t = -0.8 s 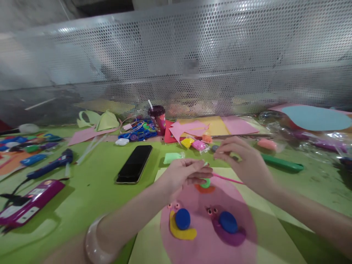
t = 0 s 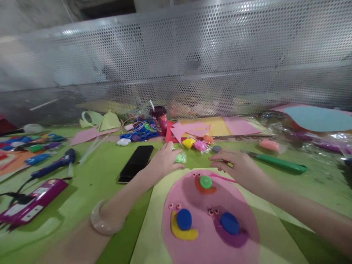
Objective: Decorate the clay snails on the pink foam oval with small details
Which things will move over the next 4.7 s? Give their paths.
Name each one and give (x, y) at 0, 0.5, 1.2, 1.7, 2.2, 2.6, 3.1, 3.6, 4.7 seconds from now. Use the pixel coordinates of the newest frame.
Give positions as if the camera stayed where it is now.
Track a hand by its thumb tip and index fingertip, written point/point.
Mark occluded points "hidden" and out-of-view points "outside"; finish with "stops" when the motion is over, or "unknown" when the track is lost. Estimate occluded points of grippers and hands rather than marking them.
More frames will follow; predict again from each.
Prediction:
light green clay in clear wrapper: (180, 158) (194, 157) (200, 170) (197, 166) (196, 163) (196, 162) (197, 173) (186, 166) (202, 175)
left hand: (183, 166)/(181, 151) (196, 163)/(197, 152) (208, 181)/(205, 169) (206, 171)/(196, 162) (201, 170)/(193, 160) (199, 167)/(195, 159) (195, 157)/(204, 156) (184, 148)/(190, 146) (199, 157)/(197, 166)
right hand: (217, 160)/(210, 164) (221, 166)/(201, 159) (213, 175)/(213, 179) (216, 154)/(219, 162) unknown

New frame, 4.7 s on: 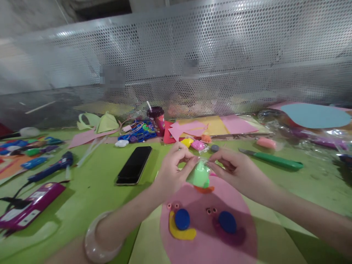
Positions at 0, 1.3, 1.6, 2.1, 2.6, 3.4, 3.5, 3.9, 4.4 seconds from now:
light green clay in clear wrapper: (199, 175) (236, 155) stops
small piece of light green clay: hidden hidden hidden (208, 167) (208, 167) (212, 159) (212, 164) (209, 163) (206, 167)
left hand: (196, 157)/(194, 166) (190, 147)/(188, 150) (194, 151)/(196, 151) (210, 161)/(217, 162) (209, 162)/(213, 166) (212, 164)/(215, 168) (214, 167)/(217, 172) (208, 161)/(214, 169) (210, 165)/(212, 172)

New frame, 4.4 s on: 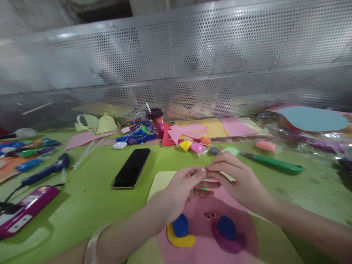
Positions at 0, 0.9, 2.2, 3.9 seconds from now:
small piece of light green clay: (205, 170) (206, 171) (183, 155) (190, 166)
left hand: (209, 168)/(211, 175) (208, 167)/(206, 175) (187, 153)/(185, 159) (200, 166)/(197, 172)
right hand: (214, 168)/(207, 173) (215, 161)/(214, 166) (216, 153)/(216, 155) unknown

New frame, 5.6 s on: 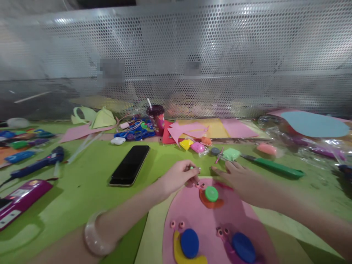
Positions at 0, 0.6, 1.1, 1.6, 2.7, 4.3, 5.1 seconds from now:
small piece of light green clay: (191, 168) (192, 168) (192, 169) (192, 169) (192, 169) hidden (208, 164)
thin pink sculpting tool: (225, 186) (232, 190) (223, 161) (218, 171) (224, 175) hidden (226, 167)
left hand: (200, 169)/(197, 174) (200, 169)/(198, 174) (200, 169)/(199, 174) (202, 170)/(199, 175) (201, 169)/(198, 174) (216, 168)/(224, 171) (215, 167)/(220, 171)

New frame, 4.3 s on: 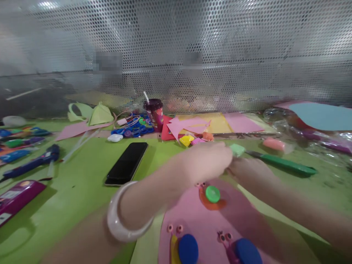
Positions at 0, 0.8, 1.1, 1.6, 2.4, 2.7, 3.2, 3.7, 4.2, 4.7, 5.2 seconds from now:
small piece of light green clay: hidden (210, 162) (208, 160) (206, 155) (205, 153) (204, 153) (205, 153) (205, 153) (204, 152) (201, 145) (202, 148)
left hand: (219, 167)/(229, 171) (218, 166)/(223, 169) (218, 164)/(219, 166) (218, 158)/(217, 162) (215, 156)/(216, 160) (215, 156)/(215, 160) (215, 156)/(215, 160) (216, 155)/(216, 160) (216, 155)/(217, 160) (211, 143)/(214, 146) (211, 146)/(214, 148)
right hand: (235, 167)/(230, 173) (231, 165)/(229, 169) (230, 166)/(227, 168) (228, 163)/(224, 170) (220, 164)/(222, 169) (222, 161)/(219, 168) (218, 166)/(218, 171) (224, 179)/(215, 170) (224, 182)/(214, 171) (221, 177)/(216, 165) (225, 177)/(216, 168)

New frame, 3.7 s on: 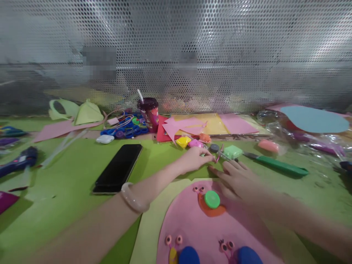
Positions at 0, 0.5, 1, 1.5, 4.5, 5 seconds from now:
small piece of light green clay: (202, 155) (202, 154) (199, 147) (200, 149) (204, 152) (203, 153)
left hand: (215, 157)/(214, 162) (214, 157)/(214, 161) (209, 145)/(212, 147) (210, 147)/(213, 150) (212, 153)/(214, 154) (212, 153)/(214, 155)
right hand: (222, 182)/(213, 172) (222, 184)/(212, 173) (220, 180)/(214, 167) (223, 179)/(214, 170) (221, 219)/(219, 230) unknown

